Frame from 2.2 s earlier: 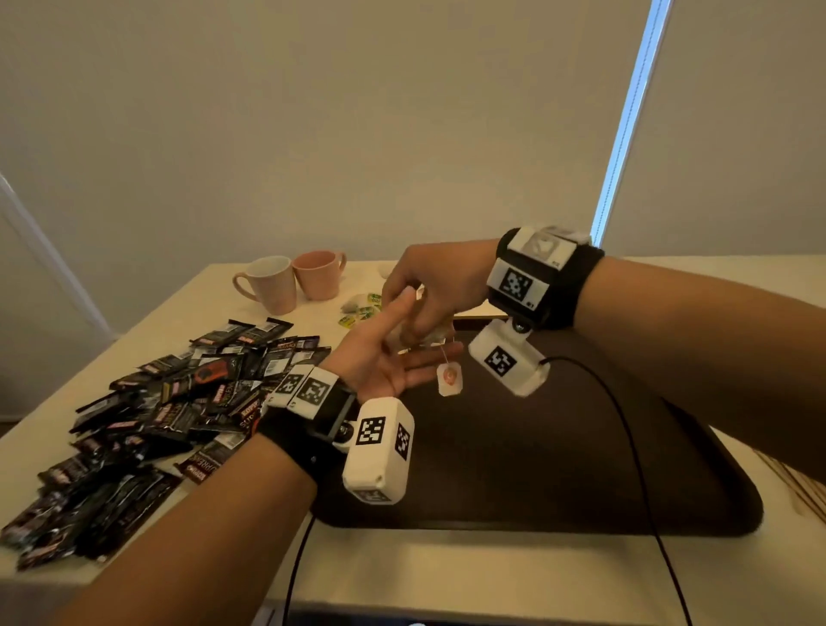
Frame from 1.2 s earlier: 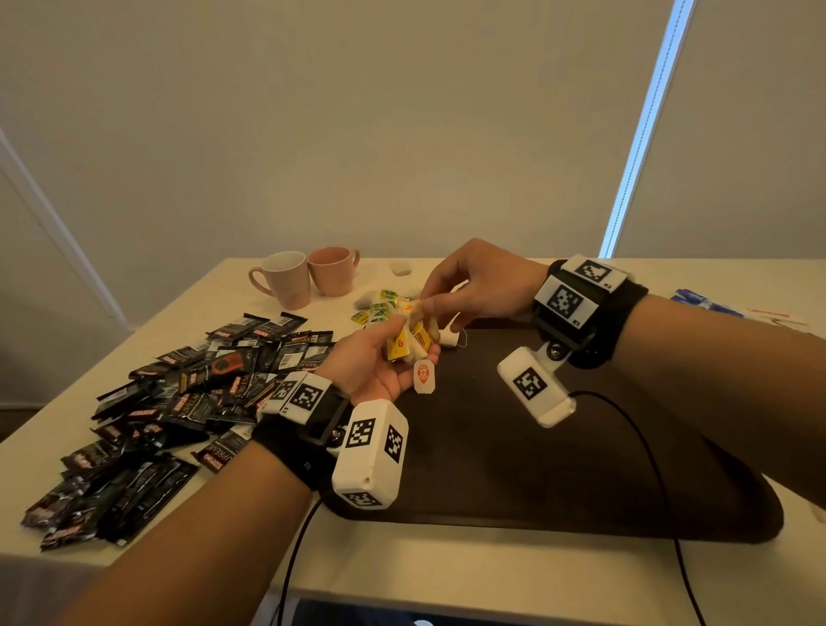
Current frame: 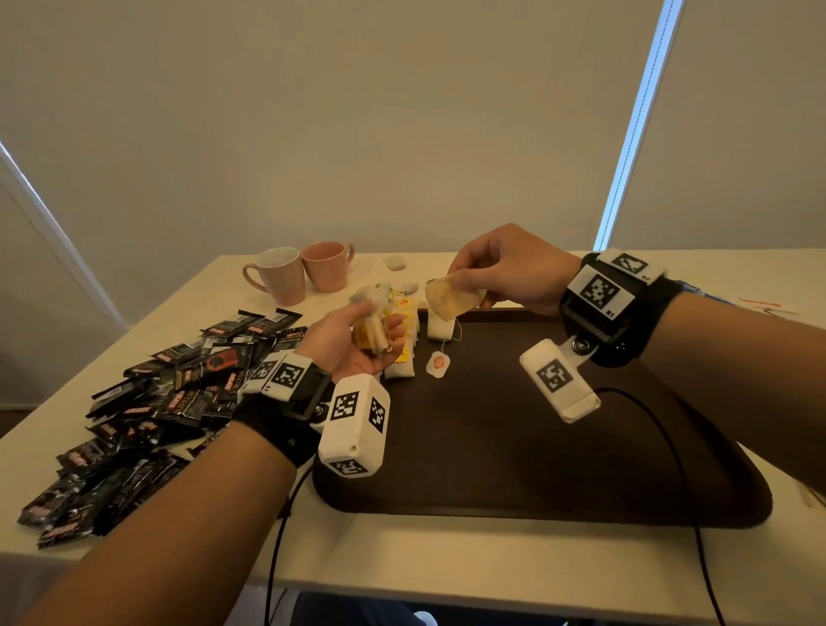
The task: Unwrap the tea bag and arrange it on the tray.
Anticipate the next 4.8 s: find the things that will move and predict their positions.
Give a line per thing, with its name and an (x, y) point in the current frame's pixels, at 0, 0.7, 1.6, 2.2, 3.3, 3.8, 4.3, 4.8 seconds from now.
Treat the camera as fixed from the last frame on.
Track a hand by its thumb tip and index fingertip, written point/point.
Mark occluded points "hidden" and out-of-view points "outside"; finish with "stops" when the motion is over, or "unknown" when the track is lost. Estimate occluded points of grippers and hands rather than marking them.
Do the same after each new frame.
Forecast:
small bunch of yellow-tagged tea bags: (373, 333) (394, 306) (402, 297) (394, 245) (404, 315) (397, 314) (373, 308) (371, 306)
brown tea bag with white and red tag: (450, 298) (449, 314) (446, 321) (452, 260) (454, 340) (447, 342) (443, 324) (436, 326)
left hand: (375, 301)/(397, 318) (430, 306)/(430, 304) (446, 292)/(440, 304) (438, 238)/(434, 247) (442, 327)/(438, 335) (434, 317)/(431, 325) (410, 305)/(410, 316) (408, 307)/(409, 319)
right hand: (449, 279)/(445, 283) (455, 298)/(454, 290) (441, 297)/(445, 299) (444, 357)/(431, 355) (462, 276)/(455, 270) (457, 321)/(448, 309) (449, 314)/(453, 313) (443, 319)/(446, 314)

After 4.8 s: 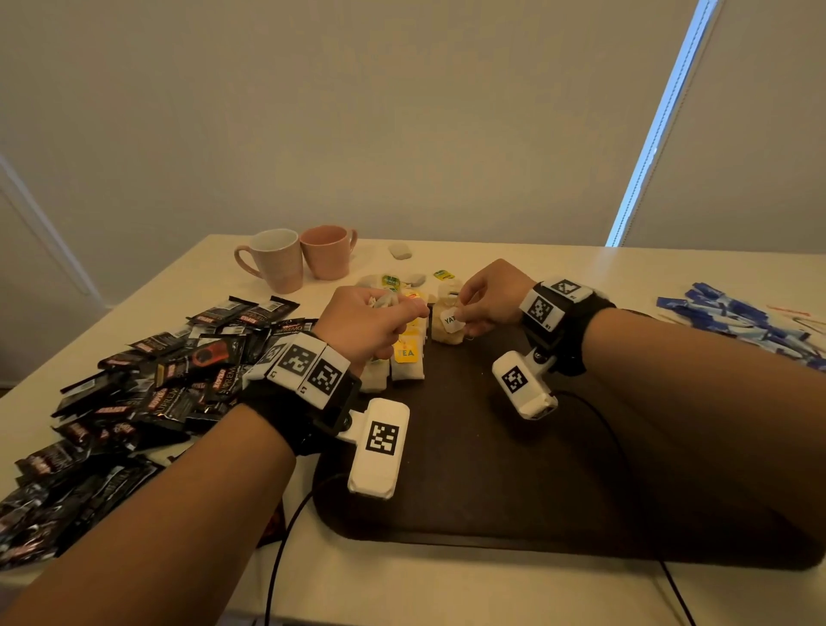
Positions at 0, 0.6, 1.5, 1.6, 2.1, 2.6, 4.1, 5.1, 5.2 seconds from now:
small bunch of yellow-tagged tea bags: (381, 301) (374, 303) (411, 341) (410, 343) hidden hidden hidden hidden hidden
tea bag with yellow tag: hidden hidden hidden hidden (408, 336) (412, 368) (405, 372) hidden hidden
tea bag with yellow tag: hidden hidden hidden hidden hidden hidden (365, 329) (401, 379) (403, 376)
left hand: (422, 304)/(422, 317) (412, 305)/(414, 318) (426, 310)/(436, 309) (421, 317)/(427, 314) (399, 317)/(405, 306) (350, 311)/(363, 293) (352, 286)/(398, 302) (353, 341)/(355, 310) (351, 338)/(355, 310)
right hand: (456, 316)/(459, 311) (439, 320)/(454, 319) (417, 341)/(425, 335) (416, 332)/(416, 336) (409, 343)/(418, 336) (413, 363)/(408, 352) (373, 348)/(385, 335) (401, 354)/(402, 357) (404, 346)/(402, 349)

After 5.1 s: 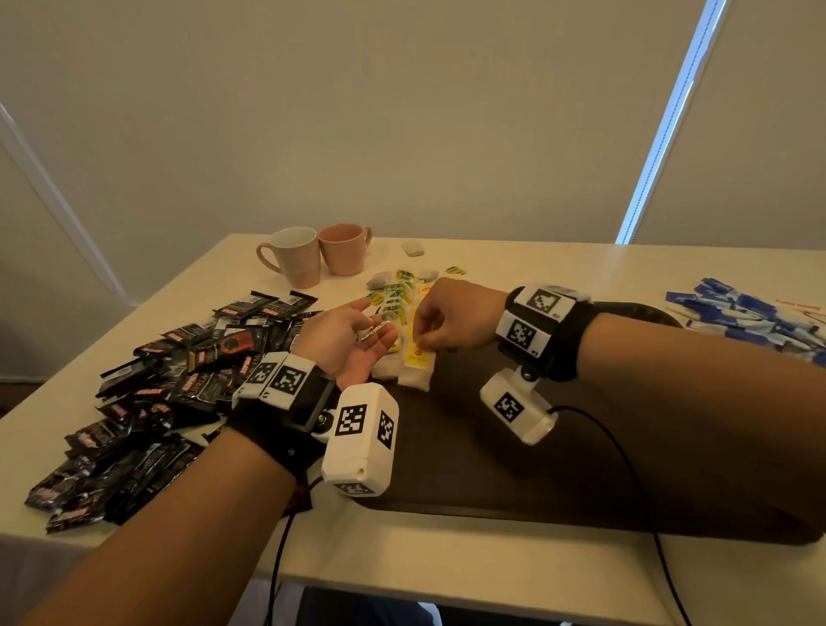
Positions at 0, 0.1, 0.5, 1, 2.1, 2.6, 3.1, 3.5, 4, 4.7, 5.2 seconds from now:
plain white tea bag: hidden hidden (360, 332) (363, 317) (486, 331) (463, 328) (458, 321) stops
large bunch of tea bags: hidden hidden hidden hidden hidden (424, 272) (424, 272) (424, 272) (424, 272) (436, 274) (473, 206)
left hand: (371, 329)/(373, 301) (370, 327)/(373, 301) (366, 321)/(370, 299) (367, 327)/(372, 298) (464, 348)/(464, 338) (424, 323)/(432, 317) (415, 310)/(425, 306) (408, 294)/(420, 291) (404, 281)/(412, 277) (418, 297)/(425, 294) (437, 307)/(441, 299)
right hand: (417, 342)/(417, 346) (419, 335)/(417, 339) (418, 329)/(417, 326) (413, 377)/(422, 353) (467, 325)/(467, 316) (457, 320)/(463, 319) (496, 291)/(498, 287) (494, 307)/(488, 303) (486, 285)/(407, 268) (451, 286)/(430, 275) (472, 225)/(451, 201)

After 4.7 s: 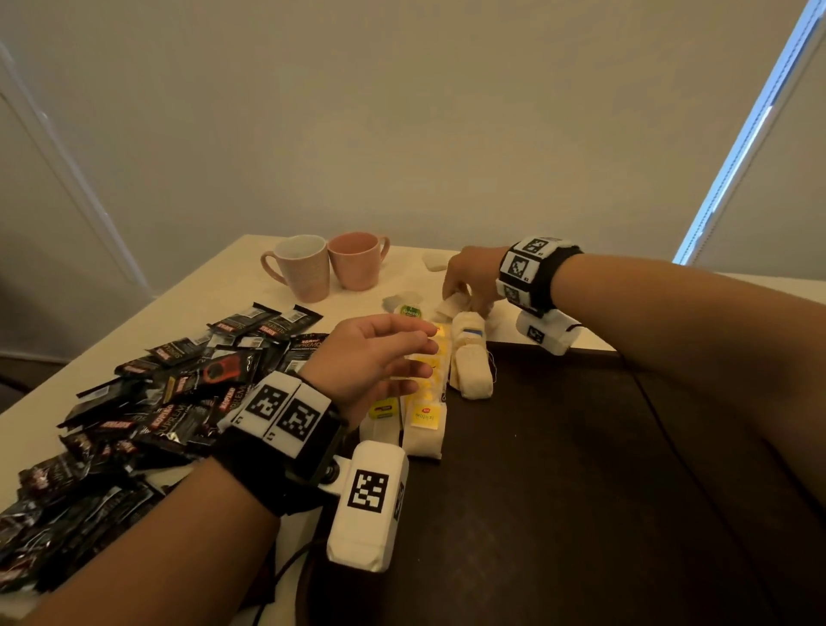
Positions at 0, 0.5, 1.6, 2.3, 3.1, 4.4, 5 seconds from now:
large bunch of tea bags: (453, 305) (500, 238) (485, 461) (481, 396) (478, 375) (388, 337) (365, 314)
plain white tea bag: hidden hidden hidden (499, 355) (543, 340) (472, 379) (472, 379)
left hand: (426, 337)/(436, 333) (448, 353)/(454, 344) (470, 339)/(501, 360) (474, 323)/(503, 331) (499, 344)/(506, 329) (426, 304)/(433, 290) (394, 297)/(399, 284)
right hand: (472, 313)/(449, 297) (500, 251)/(477, 219) (466, 405)/(453, 376) (509, 352)/(501, 333) (542, 347)/(537, 336) (489, 337)/(496, 336) (463, 270)/(437, 259)

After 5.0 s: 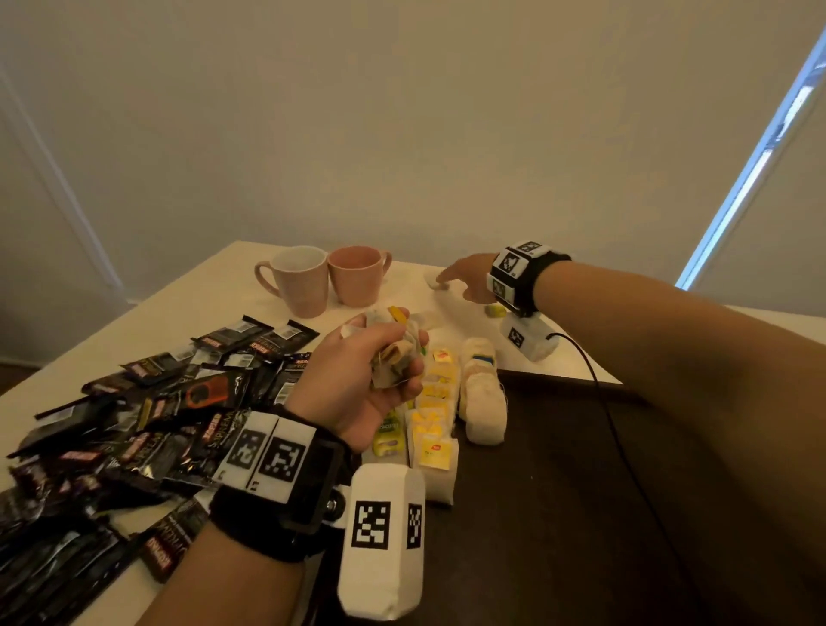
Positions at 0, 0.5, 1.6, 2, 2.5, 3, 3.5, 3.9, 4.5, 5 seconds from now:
large bunch of tea bags: (391, 348) (373, 342) (356, 332) (367, 337) (413, 358) (420, 364) (419, 361) (416, 356) (417, 365) (466, 427)
small white tagless tea bag: (435, 280) hidden (551, 307) (543, 503) (510, 426) (508, 341) (505, 386) (487, 416) stops
white tea bag with yellow-green tag: hidden hidden (533, 277) (522, 529) (528, 548) (528, 548) (528, 548) (528, 548) (519, 510) (526, 469)
left hand: (407, 321)/(413, 306) (390, 312)/(395, 300) (371, 303)/(383, 301) (383, 305)/(405, 314) (450, 341)/(450, 323) (458, 363)/(469, 338) (454, 360)/(464, 338) (444, 347)/(454, 327) (463, 348)/(453, 351) (528, 458)/(530, 435)
right hand: (469, 290)/(441, 277) (425, 325)/(414, 305) (537, 298)/(559, 299) (544, 513)/(535, 494) (528, 425)/(526, 421) (525, 344)/(520, 323) (501, 376)/(503, 374) (488, 420)/(502, 413) (536, 538)/(543, 526) (572, 478)/(548, 456)

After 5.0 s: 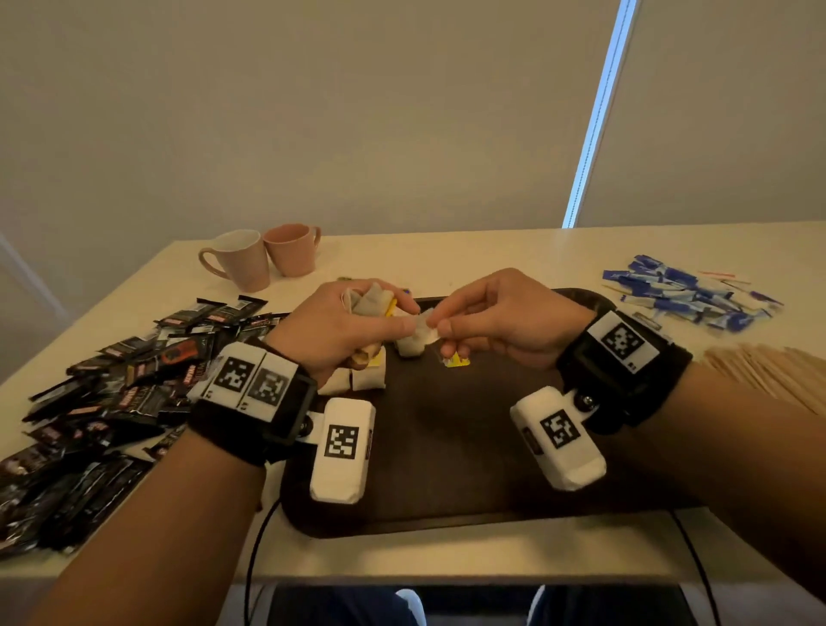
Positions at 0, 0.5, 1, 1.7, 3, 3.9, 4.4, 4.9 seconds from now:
large bunch of tea bags: (370, 314) (379, 311) (384, 298) (369, 275) (367, 265) (385, 277) (396, 291) (386, 286)
white tea bag with yellow-green tag: (416, 334) (422, 335) (420, 321) (415, 287) (416, 270) (431, 298) (444, 319) (427, 304)
left hand: (413, 324)/(414, 311) (417, 310)/(416, 313) (416, 298)/(413, 302) (402, 267)/(400, 272) (397, 252)/(397, 259) (425, 268)/(418, 272) (436, 286)/(436, 291) (418, 279)/(418, 288)
right hand: (445, 333)/(431, 326) (436, 311)/(435, 320) (429, 300)/(428, 302) (425, 345)/(417, 349) (427, 371)/(421, 369) (450, 315)/(448, 314) (456, 297)/(458, 292) (442, 280)/(442, 275)

